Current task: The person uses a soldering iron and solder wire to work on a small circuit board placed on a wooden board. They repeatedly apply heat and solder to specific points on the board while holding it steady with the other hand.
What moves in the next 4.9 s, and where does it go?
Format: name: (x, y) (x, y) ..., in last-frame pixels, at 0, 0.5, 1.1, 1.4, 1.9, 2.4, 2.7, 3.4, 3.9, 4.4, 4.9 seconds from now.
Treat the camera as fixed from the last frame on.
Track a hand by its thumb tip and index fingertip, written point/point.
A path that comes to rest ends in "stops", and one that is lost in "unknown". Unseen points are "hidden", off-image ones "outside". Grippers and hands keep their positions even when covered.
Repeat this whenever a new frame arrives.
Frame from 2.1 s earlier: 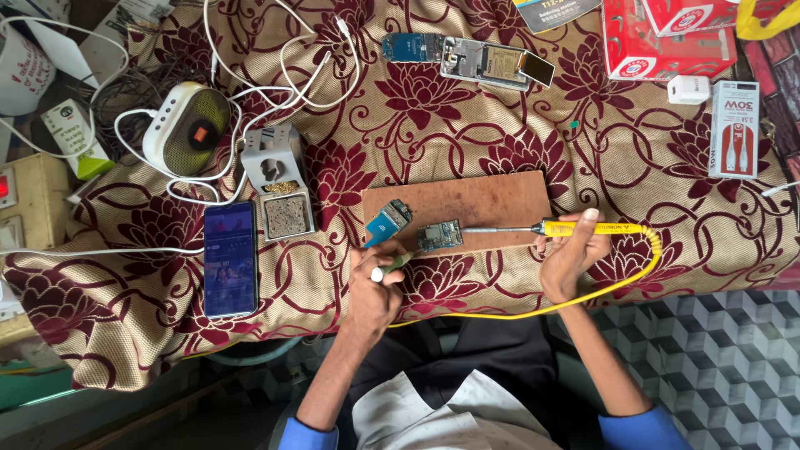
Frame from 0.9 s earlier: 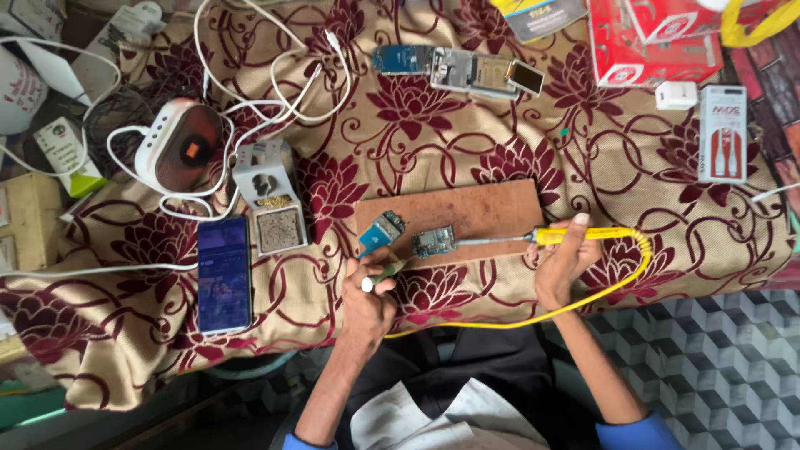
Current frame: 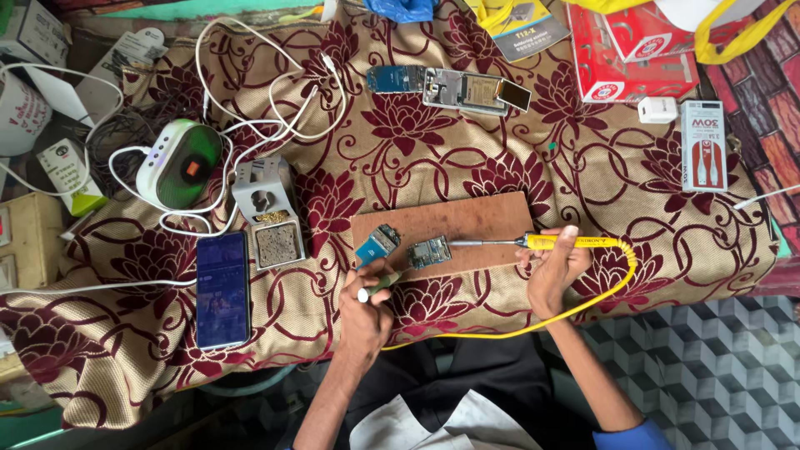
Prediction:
left hand: (377, 304)/(375, 286) (377, 300)/(370, 279) (379, 289)/(375, 281) (377, 294)/(374, 285) (378, 294)/(378, 285) (381, 286)/(377, 285) (378, 288)/(373, 280) (376, 294)/(372, 275) (375, 294)/(371, 282) (382, 287)/(373, 282) (381, 287)/(375, 285)

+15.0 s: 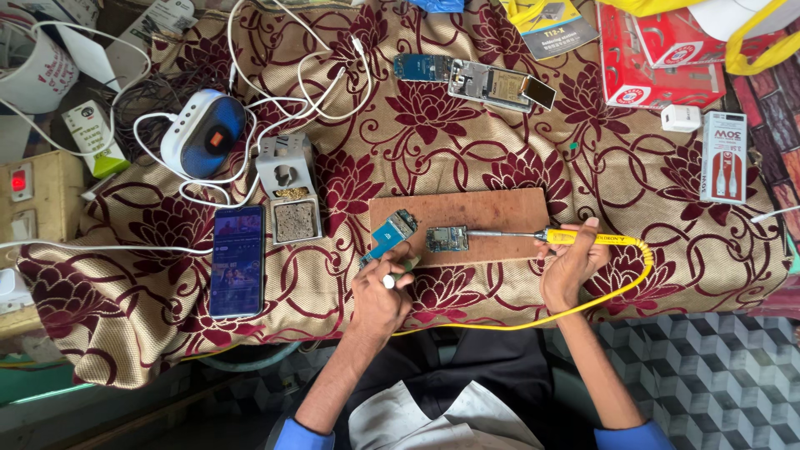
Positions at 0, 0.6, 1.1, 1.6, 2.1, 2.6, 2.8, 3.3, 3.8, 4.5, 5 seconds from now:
right hand: (594, 222)/(563, 229) (594, 223)/(563, 229) (600, 222)/(568, 228) (593, 224)/(563, 229) (593, 224)/(565, 229) (592, 223)/(565, 228) (595, 223)/(565, 228) (601, 226)/(576, 230) (598, 226)/(581, 231) (598, 223)/(574, 232) (598, 222)/(574, 232)

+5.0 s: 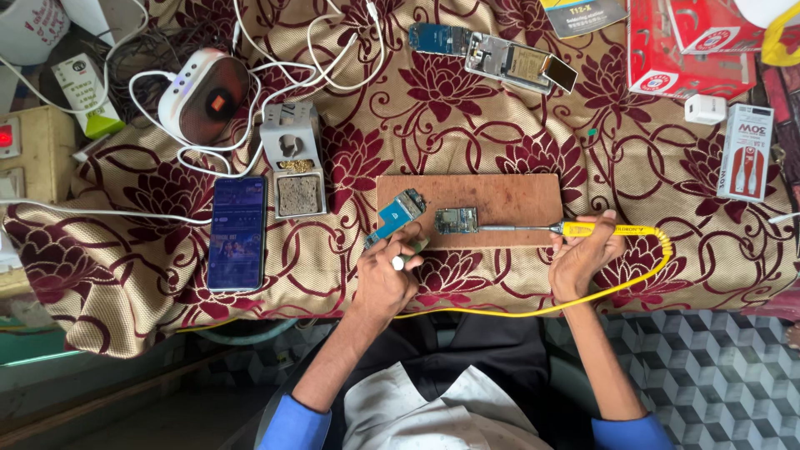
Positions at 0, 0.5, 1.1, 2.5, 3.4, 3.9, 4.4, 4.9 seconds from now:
green and white screwdriver: (414, 250) (413, 250) (413, 250) (413, 250) (413, 249) (417, 251) (417, 258) (431, 260)
left hand: (407, 253)/(404, 248) (407, 258)/(407, 251) (405, 256)/(405, 253) (403, 263)/(406, 252) (402, 259)/(405, 251) (405, 269)/(409, 254) (404, 254)/(412, 251) (416, 258)/(428, 254)
right hand: (615, 214)/(588, 223) (615, 212)/(586, 221) (614, 213)/(590, 222) (616, 213)/(591, 219) (613, 210)/(584, 221) (609, 212)/(584, 222) (612, 215)/(580, 220) (603, 211)/(572, 218)

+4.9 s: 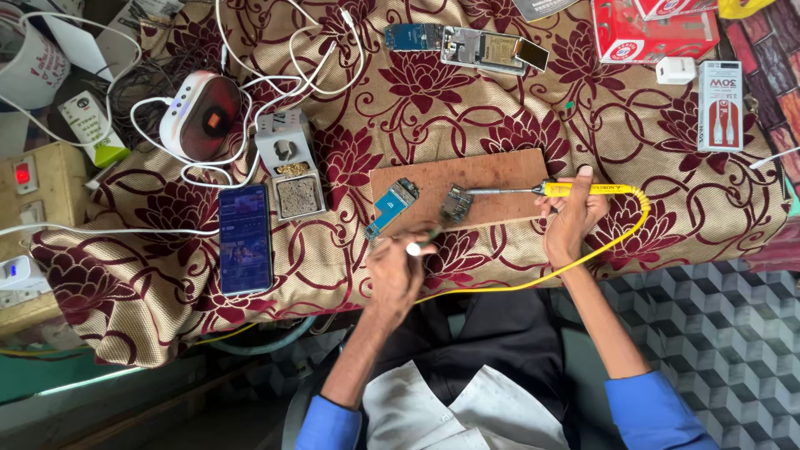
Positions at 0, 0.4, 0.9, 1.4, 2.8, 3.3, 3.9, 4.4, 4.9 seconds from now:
green and white screwdriver: (428, 238) (472, 239) (455, 181) (434, 211) (422, 222) (428, 227) (433, 203) (433, 203) (431, 194)
small dark circuit board: (456, 205) (469, 195) (470, 197) (460, 199) stops
left hand: (414, 238)/(423, 231) (462, 254)/(467, 240) (438, 201)/(440, 174) (416, 226)/(426, 202) (409, 233)/(411, 217) (418, 245)/(431, 230) (327, 251)/(255, 234) (384, 262)/(290, 225) (417, 248)/(431, 207)
right hand: (587, 172)/(561, 185) (603, 176)/(578, 180) (608, 177)/(578, 179) (612, 178)/(577, 185) (606, 179)/(576, 188) (601, 176)/(575, 188) (601, 176)/(575, 188) (604, 177)/(578, 191) (610, 177)/(580, 187)

